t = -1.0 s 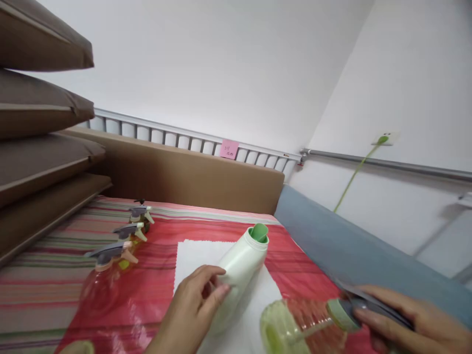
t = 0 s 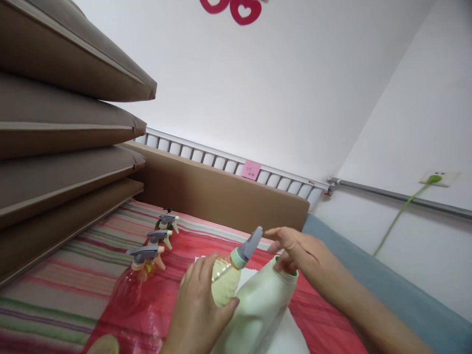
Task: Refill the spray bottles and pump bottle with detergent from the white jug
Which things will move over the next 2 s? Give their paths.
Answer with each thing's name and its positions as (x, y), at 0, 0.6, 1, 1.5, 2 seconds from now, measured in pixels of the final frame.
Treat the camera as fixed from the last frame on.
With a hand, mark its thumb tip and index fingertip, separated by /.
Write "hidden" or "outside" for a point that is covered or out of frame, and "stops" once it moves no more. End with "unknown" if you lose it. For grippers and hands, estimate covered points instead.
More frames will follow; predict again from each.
gray and mint spray head with tube: (249, 247) (247, 257) (252, 258) (251, 258) (266, 243)
left hand: (229, 298)/(220, 261) (230, 297)/(221, 260) (225, 294)/(219, 260) (219, 292)/(217, 255) (220, 293)/(215, 256)
right hand: (274, 230)/(264, 233) (262, 244)/(251, 220) (247, 261)/(241, 248) (264, 251)/(243, 251) (267, 251)/(258, 246)

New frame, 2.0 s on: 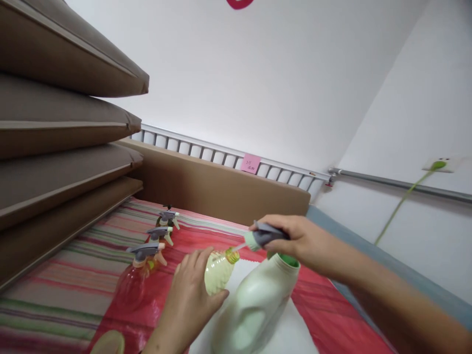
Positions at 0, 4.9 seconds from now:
white detergent jug with green spout: (255, 307) (317, 348)
ribbed yellow spray bottle body: (217, 272) (229, 308)
gray and mint spray head with tube: (265, 236) (189, 319)
left hand: (221, 288)/(215, 252) (241, 315)/(238, 295)
right hand: (267, 245)/(258, 240) (315, 333)/(320, 339)

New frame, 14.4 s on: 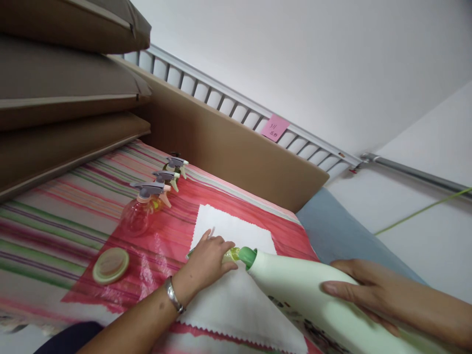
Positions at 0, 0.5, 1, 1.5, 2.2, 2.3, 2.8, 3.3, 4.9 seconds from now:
white detergent jug with green spout: hidden hidden hidden (277, 249) (260, 246) stops
ribbed yellow spray bottle body: (229, 257) (229, 256) (213, 255) (217, 251) (226, 257) (230, 264) (230, 283) (230, 267) (224, 259)
gray and mint spray head with tube: (190, 256) (190, 256) (190, 256) (190, 256) (190, 256) (190, 256) (189, 261) (241, 204) hidden
left hand: (239, 267)/(237, 248) (239, 266)/(236, 248) (227, 249)/(225, 235) (222, 265)/(226, 237) (227, 280)/(232, 241) (233, 292)/(238, 249) (237, 308)/(245, 254) (238, 293)/(236, 249) (227, 280)/(227, 241)

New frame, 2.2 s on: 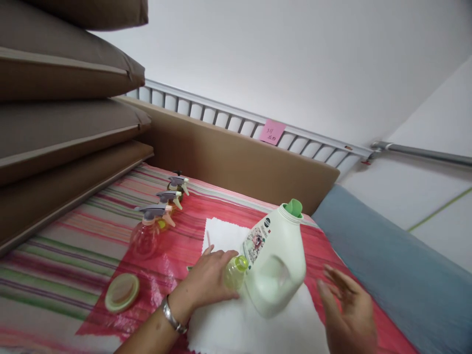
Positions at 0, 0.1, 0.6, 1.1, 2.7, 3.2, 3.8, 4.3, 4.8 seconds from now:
ribbed yellow spray bottle body: (234, 274) (238, 281) (239, 303) (239, 285) (232, 276) (232, 273) (231, 272) (231, 272) (233, 276)
gray and mint spray head with tube: (191, 269) (191, 269) (193, 282) (234, 219) hidden hidden (231, 263) (234, 258) (243, 261)
left hand: (237, 300)/(239, 255) (244, 314)/(245, 264) (250, 333)/(252, 269) (249, 314)/(243, 264) (238, 299)/(234, 256) (237, 297)/(234, 258) unknown
right hand: (311, 276)/(318, 268) (289, 275)/(288, 265) (221, 262)/(215, 266) (267, 208)/(261, 208) (220, 257)/(226, 256) (235, 254)/(234, 253) (237, 259)/(228, 253) (231, 239)/(223, 225) (247, 266)/(243, 253)

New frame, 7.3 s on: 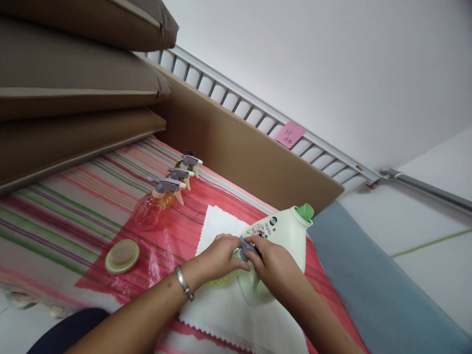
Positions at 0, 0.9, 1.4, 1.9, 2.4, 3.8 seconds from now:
ribbed yellow spray bottle body: (223, 276) (222, 277) (224, 276) (222, 279) (220, 278) (277, 350)
left hand: (253, 267)/(249, 257) (251, 273)/(250, 253) (249, 272)/(243, 249) (250, 271)/(247, 254) (250, 275)/(245, 259) outside/(280, 339)

